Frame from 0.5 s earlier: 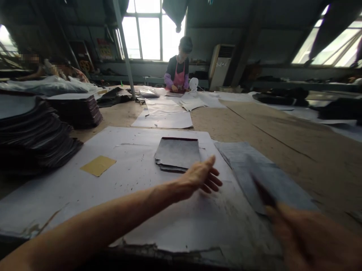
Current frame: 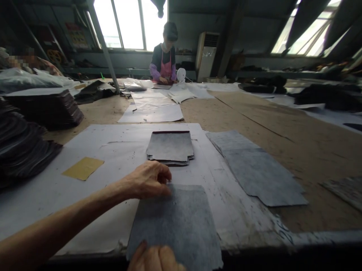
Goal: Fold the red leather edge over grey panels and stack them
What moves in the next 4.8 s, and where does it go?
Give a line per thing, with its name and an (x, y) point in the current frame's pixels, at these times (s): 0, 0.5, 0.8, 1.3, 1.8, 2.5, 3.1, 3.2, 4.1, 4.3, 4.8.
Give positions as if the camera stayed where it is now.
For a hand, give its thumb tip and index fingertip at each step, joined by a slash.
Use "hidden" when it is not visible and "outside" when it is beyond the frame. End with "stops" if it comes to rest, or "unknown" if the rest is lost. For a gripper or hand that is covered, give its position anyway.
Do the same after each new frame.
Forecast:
grey panel with red leather backing: (174, 227) (167, 225) (167, 232) (167, 230) (166, 231) (168, 229) (168, 226) (169, 227) (159, 225) (159, 227) (154, 221)
left hand: (169, 190)/(172, 182) (166, 192)/(170, 189) (166, 192)/(175, 188) (160, 190)/(175, 196) (164, 195)/(174, 197) (163, 194)/(175, 197) (162, 193)/(176, 196) (162, 193)/(175, 196) (149, 188)/(164, 191) (148, 191)/(163, 191) (139, 186)/(154, 187)

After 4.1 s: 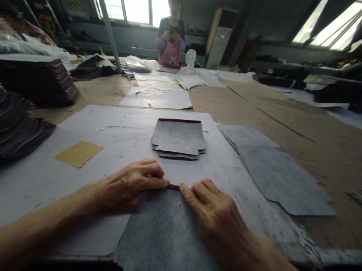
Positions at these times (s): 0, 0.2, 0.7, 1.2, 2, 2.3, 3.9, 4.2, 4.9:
grey panel with red leather backing: (167, 230) (168, 230) (163, 225) (165, 222) (166, 216) (166, 215) (159, 213) (158, 210) (156, 201)
left hand: (155, 184)/(173, 189) (155, 187)/(172, 188) (144, 180)/(162, 182) (142, 185)/(158, 184) (129, 192)/(142, 197) (129, 192)/(137, 199) (142, 176)/(151, 166) (153, 181)/(157, 178) (148, 170)/(147, 175)
right hand: (196, 199)/(180, 187) (191, 202)/(181, 198) (178, 198)/(165, 192) (178, 198)/(160, 184) (166, 191)/(148, 177) (166, 191)/(143, 176) (168, 184)/(166, 187) unknown

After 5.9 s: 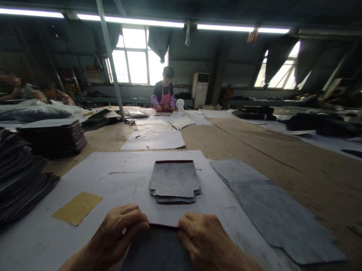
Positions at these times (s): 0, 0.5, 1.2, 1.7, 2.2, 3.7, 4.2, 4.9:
grey panel with red leather backing: (161, 254) (179, 241) (175, 178) stops
grey panel with red leather backing: (280, 217) (280, 217) (280, 217) (280, 217) (280, 217) hidden (259, 266) outside
left hand: (145, 222)/(145, 229) (143, 217)/(144, 222) (161, 158)/(158, 160) (161, 159)/(158, 158) unknown
right hand: (184, 230)/(188, 242) (207, 213)/(210, 223) (189, 158)/(191, 159) (195, 160)/(197, 157) (305, 261)/(289, 241) unknown

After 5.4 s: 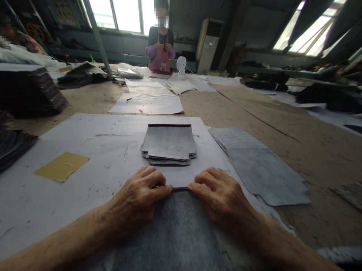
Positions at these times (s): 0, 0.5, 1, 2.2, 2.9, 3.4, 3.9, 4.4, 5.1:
grey panel with red leather backing: (169, 233) (171, 232) (171, 232) (156, 235) (150, 230) (147, 228) (146, 222) stops
left hand: (161, 187)/(175, 192) (157, 193)/(173, 197) (161, 194)/(174, 197) (139, 193)/(157, 191) (138, 195)/(153, 194) (126, 198)/(143, 194) (111, 204)/(133, 195) (111, 231)/(133, 211) (112, 231)/(134, 211)
right hand: (198, 187)/(191, 191) (200, 197)/(188, 194) (203, 198)/(192, 195) (181, 197)/(167, 190) (161, 199)/(152, 195) (155, 199)/(148, 193) (148, 197)/(139, 194) (149, 196)/(129, 190) (152, 196)/(134, 187)

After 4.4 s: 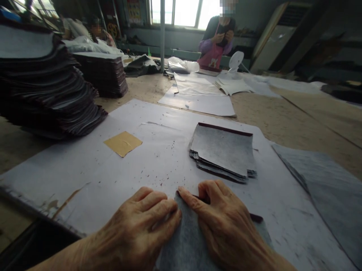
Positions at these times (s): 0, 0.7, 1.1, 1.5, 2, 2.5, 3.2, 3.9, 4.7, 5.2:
grey panel with red leather backing: (210, 242) (212, 246) (212, 245) (214, 251) (214, 249) (210, 241) (215, 258) (217, 261) (206, 200) (224, 231)
left hand: (165, 230)/(186, 218) (166, 232)/(187, 219) (166, 231)/(188, 217) (166, 235)/(189, 222) (163, 233)/(186, 219) (165, 230)/(185, 215) (165, 235)/(188, 221) (197, 208)/(205, 198) (201, 197)/(196, 195) (203, 185)/(202, 195)
right hand: (200, 207)/(180, 190) (204, 208)/(184, 189) (199, 208)/(176, 193) (208, 208)/(188, 191) (206, 213)/(185, 196) (199, 212)/(182, 211) (219, 199)/(201, 191) (214, 203)/(211, 216) unknown

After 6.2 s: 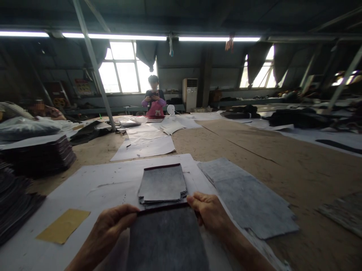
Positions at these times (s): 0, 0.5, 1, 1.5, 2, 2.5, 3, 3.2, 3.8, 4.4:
grey panel with red leather backing: (167, 242) (160, 233) (163, 189) (162, 184) stops
grey panel with red leather backing: (256, 202) (256, 202) (256, 202) (256, 202) (256, 202) (256, 202) (251, 192) (254, 197) (254, 197) (251, 204)
left hand: (137, 213)/(140, 217) (133, 207)/(134, 207) (144, 169)/(142, 172) (147, 168)/(145, 172) (138, 170)/(137, 165) unknown
right hand: (188, 196)/(194, 210) (185, 218)/(188, 221) (182, 176)/(187, 183) (180, 174)/(183, 175) (178, 175)/(183, 171) (232, 207)/(238, 206) (240, 199)/(243, 208) (237, 195)/(244, 206) (238, 191)/(242, 200) (240, 192)/(242, 201)

